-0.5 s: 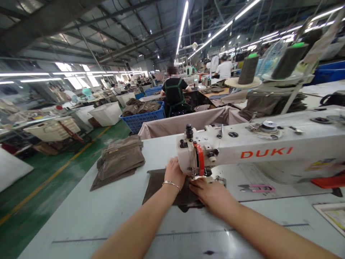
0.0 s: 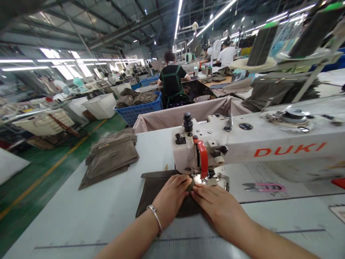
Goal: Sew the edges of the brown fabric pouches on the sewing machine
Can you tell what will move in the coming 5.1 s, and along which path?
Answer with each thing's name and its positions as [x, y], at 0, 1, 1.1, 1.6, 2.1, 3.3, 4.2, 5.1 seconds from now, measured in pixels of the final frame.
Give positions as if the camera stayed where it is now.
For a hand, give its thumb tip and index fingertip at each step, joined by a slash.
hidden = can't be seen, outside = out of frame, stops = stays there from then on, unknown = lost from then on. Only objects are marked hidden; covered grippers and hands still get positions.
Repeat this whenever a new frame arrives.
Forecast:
brown fabric pouch: [167, 194] [168, 195] [169, 195] [169, 194] [167, 184] [169, 180] [165, 164] [184, 228]
left hand: [187, 193]/[195, 182] [194, 205]/[195, 183] [195, 218]/[195, 187] [186, 199]/[197, 188] [191, 196]/[199, 188] [196, 201]/[199, 200] [189, 183]/[192, 180] [185, 195]/[197, 188]
right hand: [201, 203]/[191, 195] [212, 206]/[196, 198] [226, 203]/[206, 198] [207, 208]/[199, 204] [204, 212]/[197, 212] [210, 210]/[200, 206] [204, 197]/[196, 185] [207, 202]/[194, 190]

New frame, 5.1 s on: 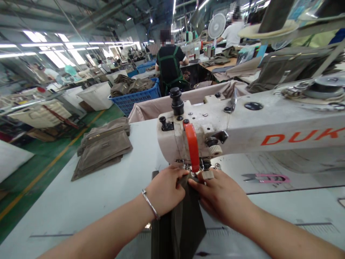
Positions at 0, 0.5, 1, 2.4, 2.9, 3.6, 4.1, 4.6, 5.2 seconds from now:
brown fabric pouch: [177, 219] [176, 216] [172, 210] [172, 199] [173, 194] [172, 180] [167, 164] [163, 149] [161, 197]
left hand: [179, 187]/[192, 180] [174, 187]/[173, 173] unknown
right hand: [203, 194]/[189, 181] [205, 198]/[192, 190] [197, 202]/[190, 199] [209, 251]/[200, 245] [211, 247]/[201, 240] [207, 224]/[194, 215] [201, 196]/[191, 190] [200, 184]/[191, 176] [205, 191]/[190, 185]

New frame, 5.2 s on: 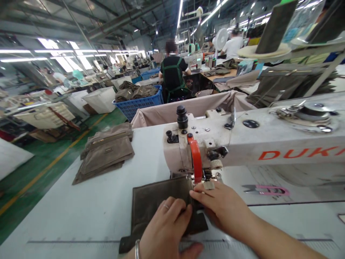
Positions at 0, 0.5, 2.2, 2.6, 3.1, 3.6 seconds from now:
brown fabric pouch: [162, 205] [162, 201] [160, 173] stops
left hand: [195, 238]/[193, 207] [191, 222]/[202, 211] [188, 186]/[190, 186] [188, 184]/[190, 184] stops

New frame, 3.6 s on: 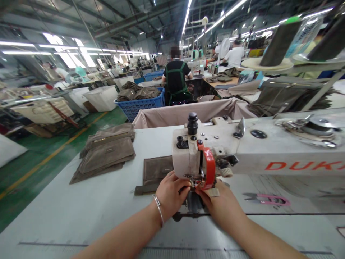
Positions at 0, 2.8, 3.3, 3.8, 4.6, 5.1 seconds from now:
brown fabric pouch: [106, 150] [106, 150] [111, 145] [143, 209] [149, 257] outside
left hand: [188, 186]/[192, 187] [91, 188]/[97, 181] [115, 153]/[113, 150] [148, 206]/[149, 190] [122, 247]/[130, 228] outside/[125, 247]

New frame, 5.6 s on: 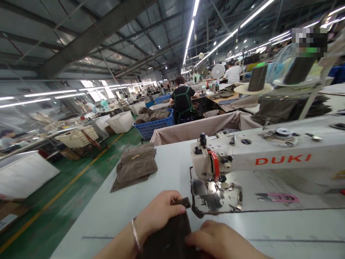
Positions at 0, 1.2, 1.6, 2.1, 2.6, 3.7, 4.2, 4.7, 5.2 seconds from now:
brown fabric pouch: [170, 234] [189, 199] [188, 197] [188, 196] [188, 194] [188, 181] [184, 175] [184, 173] [183, 180]
left hand: [186, 210]/[184, 211] [204, 202]/[214, 190] [205, 199]/[212, 191] [209, 220]/[214, 201] [211, 209]/[218, 203] [210, 201]/[215, 201] [205, 191]/[209, 191] [204, 188]/[208, 189] [205, 191]/[210, 191]
right hand: [199, 255]/[190, 249] [219, 207]/[212, 208] [219, 207]/[213, 208] [245, 205]/[228, 201] [225, 222]/[217, 220] [224, 210]/[213, 202] [221, 205]/[212, 197] stops

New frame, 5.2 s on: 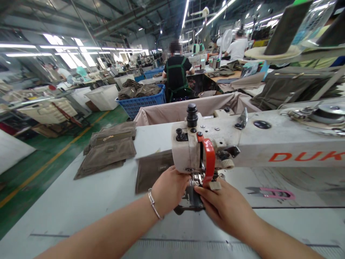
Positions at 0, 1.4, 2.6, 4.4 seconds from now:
brown fabric pouch: [161, 171] [174, 230] [175, 226] [176, 194]
left hand: [188, 183]/[193, 183] outside outside [196, 233]/[201, 234]
right hand: [206, 198]/[195, 190] outside outside unknown

